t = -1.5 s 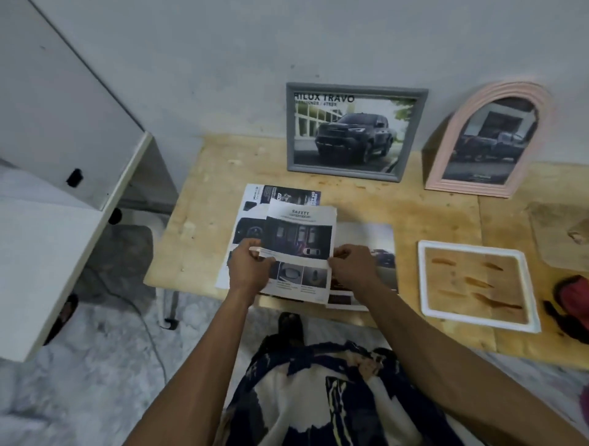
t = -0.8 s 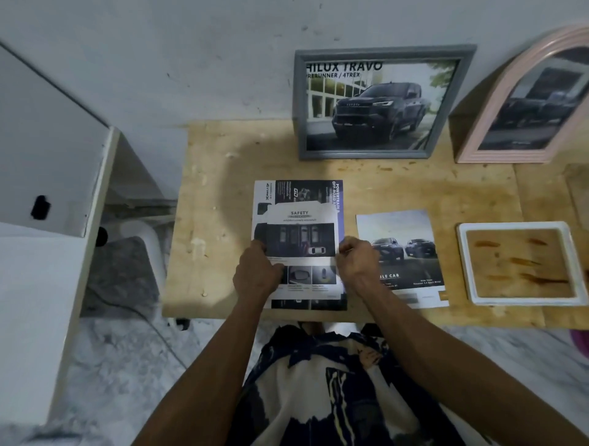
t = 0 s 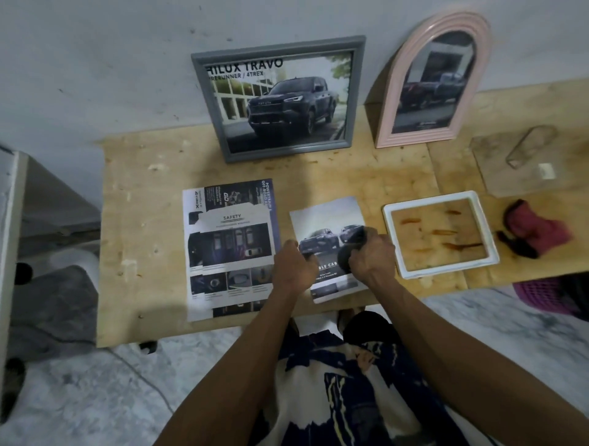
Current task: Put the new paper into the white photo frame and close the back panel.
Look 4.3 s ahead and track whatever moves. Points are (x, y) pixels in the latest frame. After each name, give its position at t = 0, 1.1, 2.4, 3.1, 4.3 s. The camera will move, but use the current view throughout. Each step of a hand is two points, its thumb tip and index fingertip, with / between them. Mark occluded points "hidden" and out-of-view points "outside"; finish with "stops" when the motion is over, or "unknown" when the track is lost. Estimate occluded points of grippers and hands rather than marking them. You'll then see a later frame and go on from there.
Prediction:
pickup truck picture paper: (331, 246) (394, 239) (452, 239) (442, 234) (438, 234)
left hand: (314, 254)/(299, 247) (394, 267)/(400, 267) (416, 250)/(401, 243) (427, 255)/(398, 232) (424, 262)/(396, 228)
right hand: (357, 253)/(362, 235) (448, 244)/(457, 234) (509, 240)/(501, 238) (486, 242)/(480, 212) (466, 255)/(467, 215)

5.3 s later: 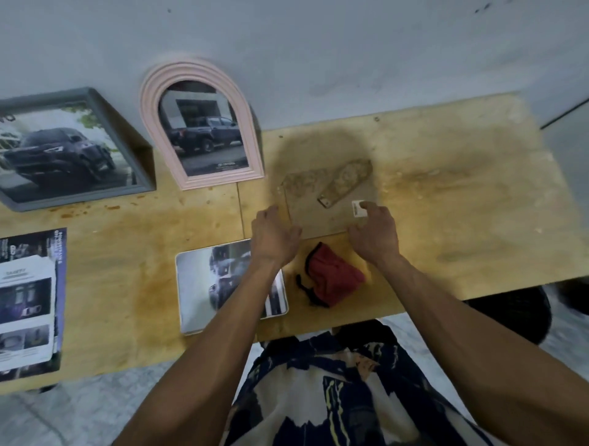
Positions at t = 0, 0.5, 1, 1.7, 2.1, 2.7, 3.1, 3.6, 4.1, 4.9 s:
white photo frame: (228, 285) (228, 285) (228, 285) (228, 285) (196, 288) (230, 284) stops
brown back panel with stand: (329, 198) (330, 195) (321, 205) (253, 284) (256, 280) (238, 281) (234, 282) (232, 283) stops
left hand: (300, 222)/(275, 206) (316, 197)/(290, 197) (298, 204)/(271, 202) (209, 289)/(200, 283) (176, 301)/(176, 297) (176, 301)/(178, 296) (181, 293)/(180, 293) (188, 279)/(178, 291) (193, 282)/(178, 289) (201, 287)/(180, 273)
right hand: (352, 224)/(361, 203) (364, 183)/(377, 179) (344, 177)/(361, 180) (258, 270)/(299, 239) (254, 266)/(296, 236) (238, 264)/(278, 249) (239, 266)/(275, 248) (242, 267)/(260, 241) (238, 273)/(258, 246) (241, 300)/(258, 246)

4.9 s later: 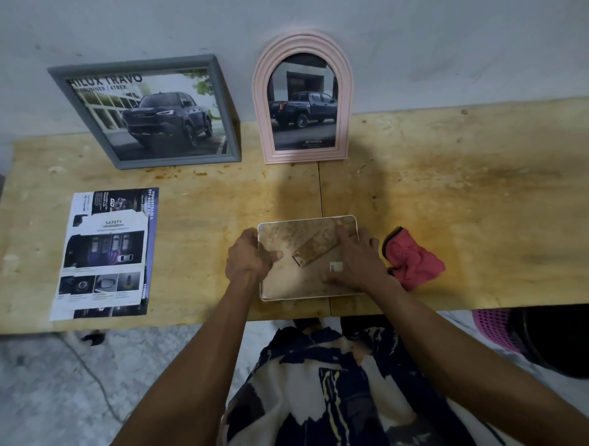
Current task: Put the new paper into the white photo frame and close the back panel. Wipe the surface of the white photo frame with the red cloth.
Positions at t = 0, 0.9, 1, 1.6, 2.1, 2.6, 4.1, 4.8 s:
white photo frame: (308, 258) (310, 257) (310, 257) (308, 257) (306, 247) (303, 202) (313, 258) (313, 258)
red cloth: (412, 260) (412, 260) (412, 260) (412, 260) (412, 260) (412, 260) (424, 262) (389, 237)
left hand: (284, 255)/(265, 239) (280, 279)/(265, 226) (281, 278)/(265, 225) (278, 276)/(254, 253) (272, 254)/(270, 258) (228, 185)/(246, 201) (281, 278)/(279, 268) (279, 264)/(278, 265)
right hand: (320, 273)/(339, 223) (324, 278)/(334, 237) (326, 273)/(336, 236) (326, 272)/(342, 229) (313, 285)/(325, 241) (334, 214)/(331, 195) (375, 261)/(377, 239) (393, 233)/(390, 231)

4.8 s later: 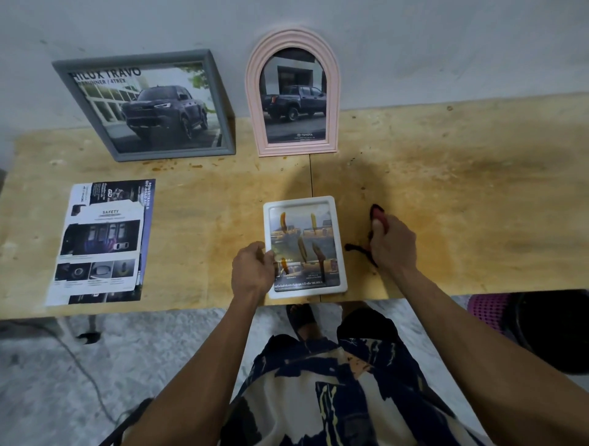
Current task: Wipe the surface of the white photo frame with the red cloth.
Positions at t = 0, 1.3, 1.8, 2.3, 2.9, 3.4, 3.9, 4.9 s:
pickup truck picture paper: (304, 246) (292, 255) (302, 236) (300, 243) (302, 246) (294, 250) (299, 244) (300, 245)
red cloth: (377, 225) (293, 216) (291, 253) (318, 260) (325, 219) (292, 228) (318, 253) (327, 264)
left hand: (270, 250)/(269, 251) (265, 251)/(258, 237) stops
right hand: (380, 219)/(378, 218) (288, 235)/(283, 214) (293, 272)/(281, 264) (319, 283)/(312, 276) (334, 195)/(332, 197) (301, 233)/(294, 228) (318, 233)/(306, 235) (320, 241)/(310, 245)

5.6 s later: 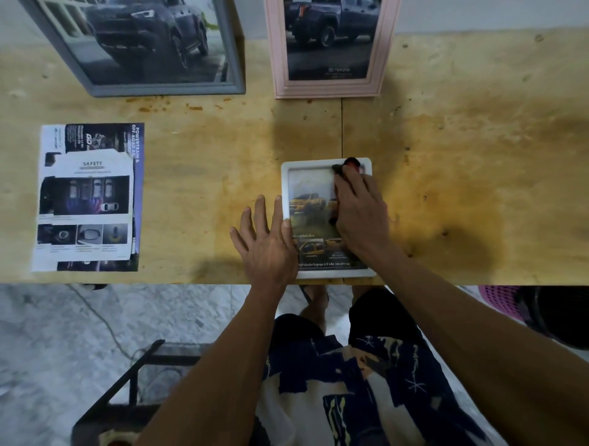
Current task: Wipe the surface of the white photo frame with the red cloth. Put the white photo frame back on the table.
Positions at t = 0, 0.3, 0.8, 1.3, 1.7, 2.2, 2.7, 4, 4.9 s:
pickup truck picture paper: (319, 218) (351, 216) (313, 221) (338, 207) (331, 216) (324, 217) (325, 218) (328, 222) (356, 177)
white photo frame: (327, 218) (328, 218) (329, 219) (329, 218) (329, 218) (327, 218) (327, 218) (328, 222) (356, 177)
red cloth: (347, 172) (306, 176) (323, 195) (310, 208) (303, 239) (338, 229) (345, 238) (412, 226) (412, 226)
left hand: (282, 222)/(274, 201) (282, 222)/(275, 200) (283, 221)/(275, 199) (284, 219)/(283, 201) (285, 219)/(282, 201) (285, 221)/(278, 202) (286, 221)/(280, 201) (284, 219)/(278, 207) (311, 182)/(303, 156)
right hand: (343, 214)/(341, 178) (304, 207)/(299, 182) (329, 232)/(320, 208) (306, 242)/(304, 212) (311, 264)/(303, 250) (355, 260)/(354, 251) (356, 263)/(359, 261) (376, 237)/(377, 226) (413, 189)/(417, 174)

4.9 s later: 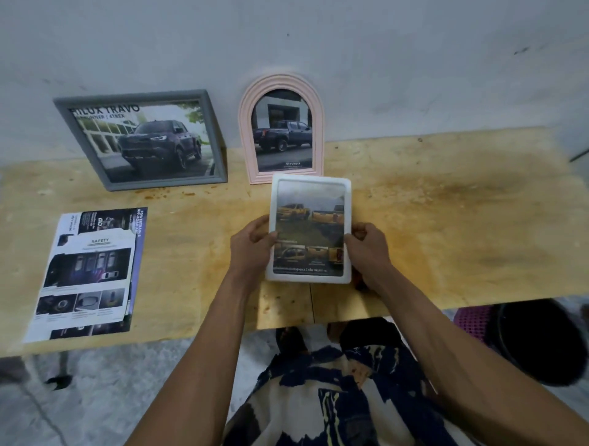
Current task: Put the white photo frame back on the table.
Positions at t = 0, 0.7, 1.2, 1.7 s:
pickup truck picture paper: (309, 229) (389, 137) (380, 121) (377, 124)
white photo frame: (309, 229) (389, 136) (380, 120) (377, 123)
left hand: (277, 234)/(270, 217) (355, 149)/(353, 131) (346, 135)/(349, 119) (345, 139)/(344, 123)
right hand: (350, 234)/(352, 224) (427, 143)/(425, 129) (413, 128)/(414, 118) (409, 130)/(410, 120)

